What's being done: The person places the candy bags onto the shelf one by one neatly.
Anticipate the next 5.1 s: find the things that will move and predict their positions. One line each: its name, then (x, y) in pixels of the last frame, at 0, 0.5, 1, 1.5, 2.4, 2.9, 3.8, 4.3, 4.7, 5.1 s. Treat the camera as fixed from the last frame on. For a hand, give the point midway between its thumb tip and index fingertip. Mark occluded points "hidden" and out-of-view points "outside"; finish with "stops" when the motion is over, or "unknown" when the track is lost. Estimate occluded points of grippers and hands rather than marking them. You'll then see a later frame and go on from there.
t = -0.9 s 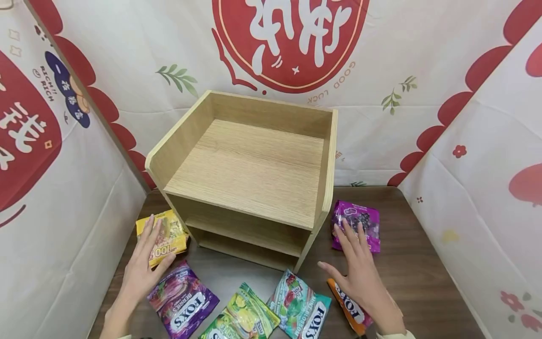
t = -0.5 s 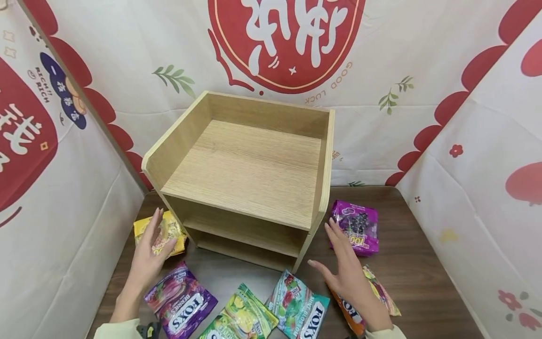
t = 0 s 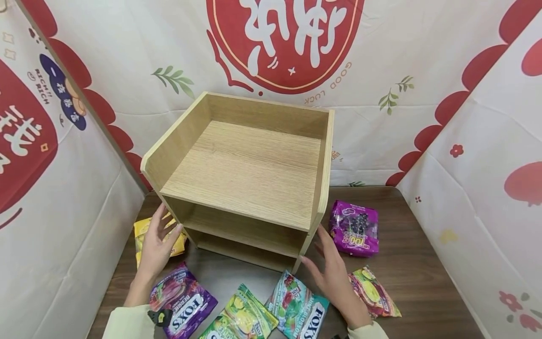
wooden shelf: (245, 180) (244, 181) (246, 180) (246, 178) (251, 177) (256, 175) stops
left hand: (182, 212) (183, 212) (181, 209) (184, 211) (190, 212) (194, 214) stops
right hand: (318, 241) (314, 242) (313, 240) (316, 235) (323, 226) (326, 220) (330, 212) stops

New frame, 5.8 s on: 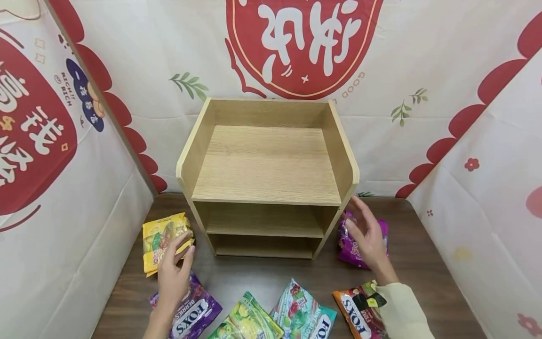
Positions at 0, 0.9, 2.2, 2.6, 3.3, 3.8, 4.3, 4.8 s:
left hand: (200, 240) (177, 281) (218, 299) (219, 307) (214, 309) (234, 317) outside (258, 332)
right hand: (358, 208) (354, 165) (358, 166) stops

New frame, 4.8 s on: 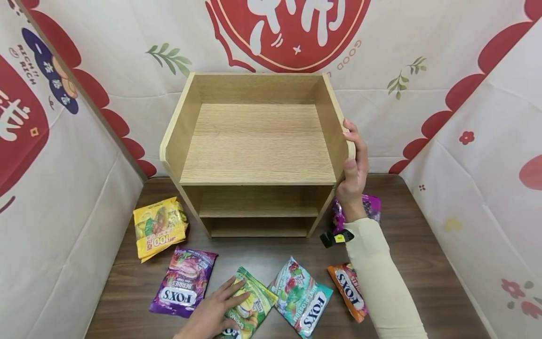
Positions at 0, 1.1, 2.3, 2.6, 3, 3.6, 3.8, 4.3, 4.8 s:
green Fox's candy bag: (240, 304) (244, 275) (245, 272) (245, 271) stops
left hand: (255, 311) (255, 273) (244, 264) stops

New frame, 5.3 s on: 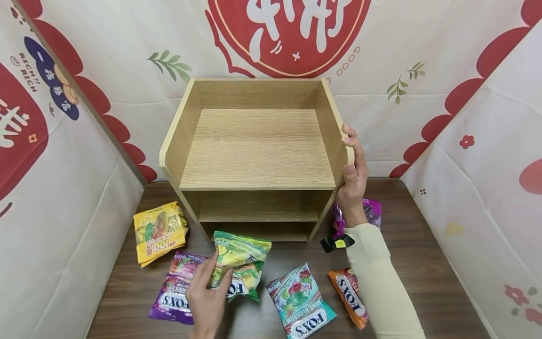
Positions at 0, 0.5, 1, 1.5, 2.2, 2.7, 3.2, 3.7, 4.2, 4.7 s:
green Fox's candy bag: (239, 266) (236, 251) (235, 234) (226, 216) (222, 184) (226, 164) (229, 159) (229, 154) (228, 147) (229, 142)
left hand: (233, 262) (228, 248) (225, 231) (214, 214) (210, 179) (215, 156) (222, 149) (222, 143) (223, 138) (225, 133)

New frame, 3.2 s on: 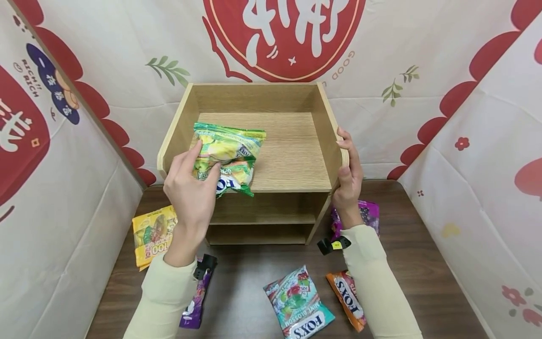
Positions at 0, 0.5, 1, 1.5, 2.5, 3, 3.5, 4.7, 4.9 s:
green Fox's candy bag: (225, 160) (225, 155) (225, 149) (226, 145) (226, 147) (225, 148) (225, 144) (225, 139) (225, 138)
left hand: (218, 151) (219, 145) (220, 140) (222, 136) (243, 147) (250, 163) (249, 159) (245, 153) (242, 158)

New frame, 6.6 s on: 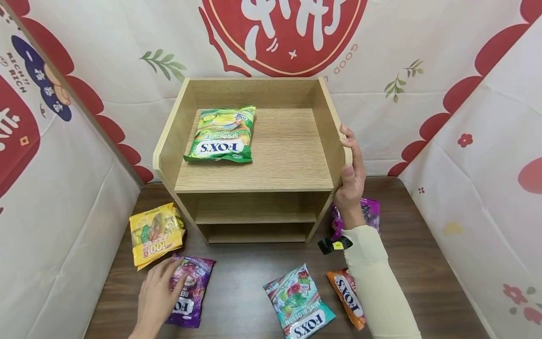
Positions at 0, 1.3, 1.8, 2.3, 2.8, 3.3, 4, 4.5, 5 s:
purple Fox's berries candy bag: (185, 291) (185, 292) (187, 293) (188, 292) (189, 294) (194, 292) (205, 304) hidden (233, 272)
left hand: (192, 268) (187, 283) (187, 283) (187, 282) (188, 285) (193, 281) (197, 272) (209, 256) (219, 236)

